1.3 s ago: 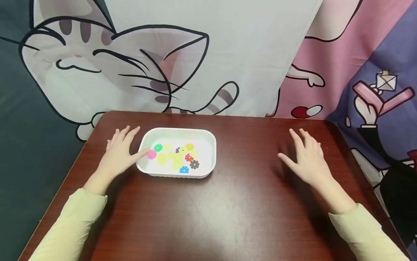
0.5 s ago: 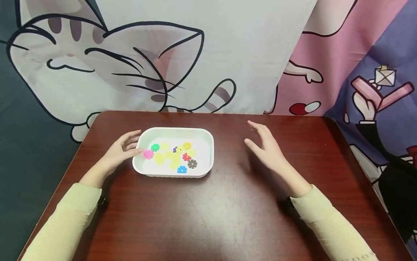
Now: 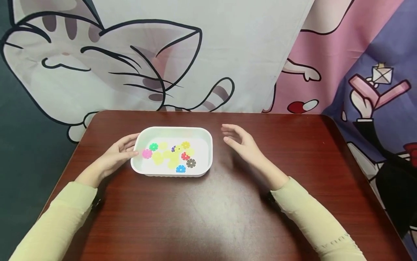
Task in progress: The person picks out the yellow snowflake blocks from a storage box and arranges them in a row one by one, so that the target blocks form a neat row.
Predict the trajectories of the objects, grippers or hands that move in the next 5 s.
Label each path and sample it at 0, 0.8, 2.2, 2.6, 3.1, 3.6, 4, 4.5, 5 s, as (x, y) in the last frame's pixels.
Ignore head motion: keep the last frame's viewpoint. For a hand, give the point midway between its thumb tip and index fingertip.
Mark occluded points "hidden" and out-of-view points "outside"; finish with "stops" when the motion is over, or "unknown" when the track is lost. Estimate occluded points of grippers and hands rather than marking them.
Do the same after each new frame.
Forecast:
yellow snowflake block: (178, 149) (178, 149) (174, 154) (174, 154) (173, 155) (172, 151) (180, 140) (198, 131) (218, 134)
right hand: (223, 132) (186, 138) (170, 156) (170, 157) (170, 157) (168, 149) (177, 138) (197, 127) (217, 131)

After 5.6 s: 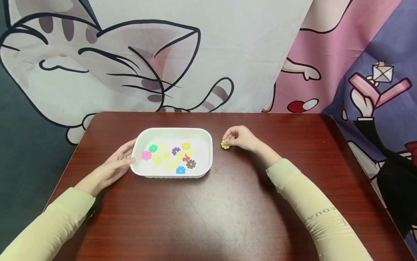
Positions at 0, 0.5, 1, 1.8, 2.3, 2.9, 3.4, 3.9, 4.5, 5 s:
right hand: (223, 143) (225, 147) (225, 148) (220, 132) (203, 131) (186, 145) (186, 151) stops

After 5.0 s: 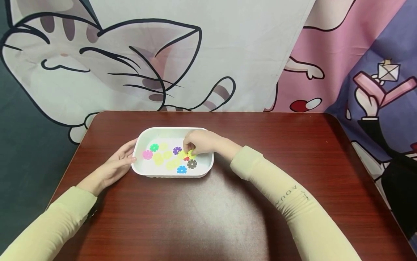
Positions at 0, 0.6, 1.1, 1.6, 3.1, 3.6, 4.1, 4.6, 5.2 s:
yellow snowflake block: (190, 154) (189, 139) (204, 129) (225, 132) (239, 149) stops
right hand: (188, 153) (186, 137) (203, 125) (225, 129) (238, 147) (238, 148) (238, 147) (234, 138) (214, 131)

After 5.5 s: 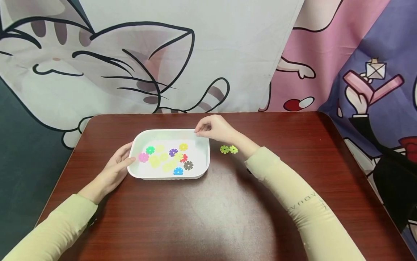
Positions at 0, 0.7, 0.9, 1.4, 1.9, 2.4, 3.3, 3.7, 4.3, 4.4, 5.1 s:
yellow snowflake block: (179, 156) (179, 156) (179, 156) (178, 156) (178, 156) (177, 156) (178, 152) (187, 146) (208, 138) (212, 137) (235, 142)
right hand: (195, 134) (176, 148) (174, 152) (175, 156) (175, 156) (175, 157) (175, 149) (185, 143) (207, 135) (211, 134) (235, 139)

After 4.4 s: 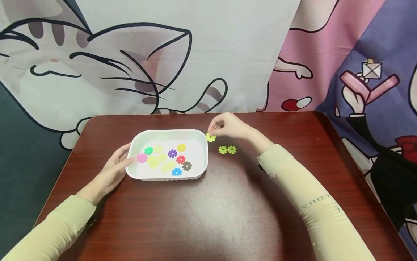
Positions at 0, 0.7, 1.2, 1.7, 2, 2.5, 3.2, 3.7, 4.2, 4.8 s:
yellow snowflake block: (210, 137) (233, 142) (241, 147) stops
right hand: (209, 135) (233, 140) (240, 145) (242, 147) (242, 147) (242, 147) (241, 146) (230, 138) (211, 134) (186, 141)

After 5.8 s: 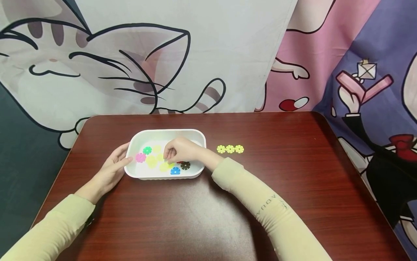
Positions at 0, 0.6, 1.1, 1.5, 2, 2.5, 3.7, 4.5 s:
yellow snowflake block: (165, 167) (165, 167) (165, 167) (165, 166) (164, 165) (165, 166) (179, 145) (212, 135)
right hand: (165, 162) (164, 166) (164, 166) (163, 167) (163, 166) (163, 165) (177, 142) (211, 131)

